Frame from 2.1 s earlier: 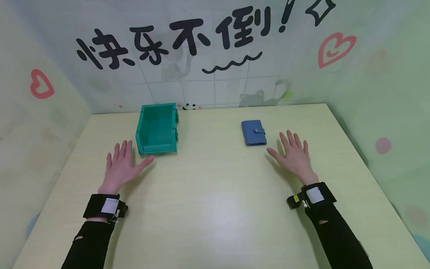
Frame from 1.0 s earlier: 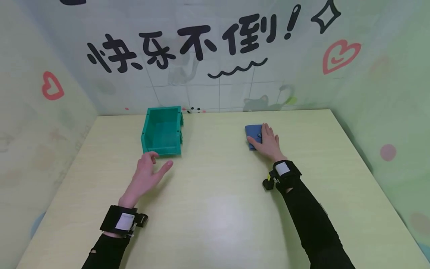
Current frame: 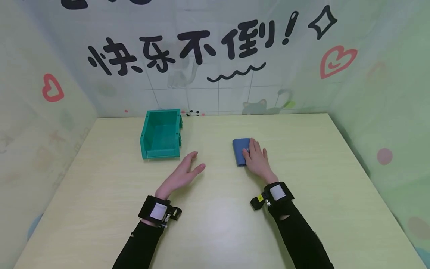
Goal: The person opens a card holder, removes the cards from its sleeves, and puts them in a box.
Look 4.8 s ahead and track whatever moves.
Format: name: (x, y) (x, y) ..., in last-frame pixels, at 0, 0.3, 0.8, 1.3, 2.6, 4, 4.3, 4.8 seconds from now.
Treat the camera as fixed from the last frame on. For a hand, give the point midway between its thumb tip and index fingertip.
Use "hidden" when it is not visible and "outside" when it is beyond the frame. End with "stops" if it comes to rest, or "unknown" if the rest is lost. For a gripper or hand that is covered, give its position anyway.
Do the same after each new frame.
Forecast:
blue card holder: (242, 152) (236, 158) (229, 168) (227, 173) (228, 175) stops
left hand: (199, 157) (204, 157) (212, 158) (218, 161) (220, 164) (223, 164) (224, 164) (223, 161)
right hand: (244, 144) (238, 150) (231, 158) (227, 166) (229, 171) (244, 164) (238, 164) (235, 165)

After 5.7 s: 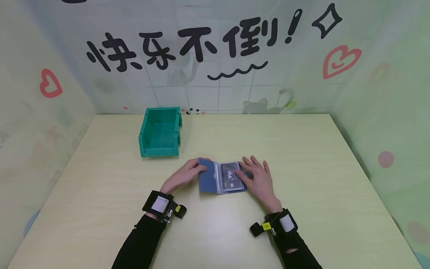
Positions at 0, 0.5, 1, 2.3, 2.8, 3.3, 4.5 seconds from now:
black VIP card: (230, 176) (230, 176) (230, 176) (226, 176) (220, 175) (211, 174) (164, 137)
left hand: (206, 162) (200, 163) (208, 170) (216, 172) (212, 171) (205, 167) (158, 133)

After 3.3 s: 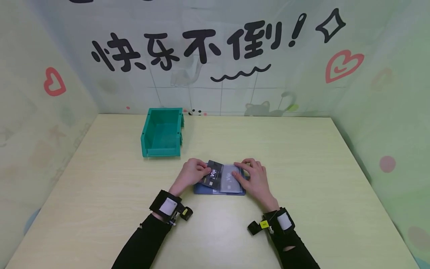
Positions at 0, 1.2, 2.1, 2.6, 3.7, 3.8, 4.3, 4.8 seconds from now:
black VIP card: (212, 175) (166, 137) (169, 136) (171, 139) stops
left hand: (207, 168) (160, 133) (164, 133) (169, 139) (176, 141) (183, 146) (207, 176) (205, 174)

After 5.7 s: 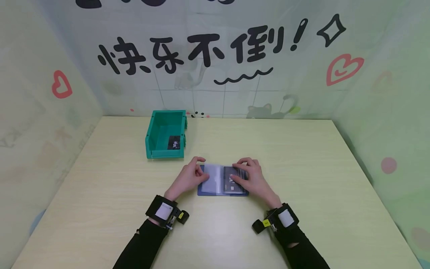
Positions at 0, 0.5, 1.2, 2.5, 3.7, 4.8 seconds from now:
black VIP card: (233, 180) (233, 180) (233, 180) (232, 180) (213, 175) (177, 145)
left hand: (204, 167) (206, 169) (221, 170) (220, 176) (205, 167) (169, 141)

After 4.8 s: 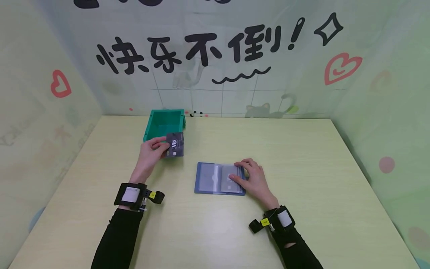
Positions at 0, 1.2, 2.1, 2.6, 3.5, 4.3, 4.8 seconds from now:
left hand: (167, 140) (165, 134) (172, 146) (171, 147) (208, 160) (218, 175) (217, 170)

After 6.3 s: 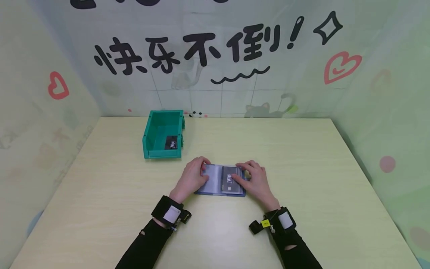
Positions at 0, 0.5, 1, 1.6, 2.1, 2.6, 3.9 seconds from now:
black VIP card: (231, 180) (231, 180) (230, 180) (228, 180) (226, 180) (216, 177) (177, 148)
left hand: (207, 169) (218, 171) (218, 171) (217, 171) (218, 171) (211, 168) (171, 141)

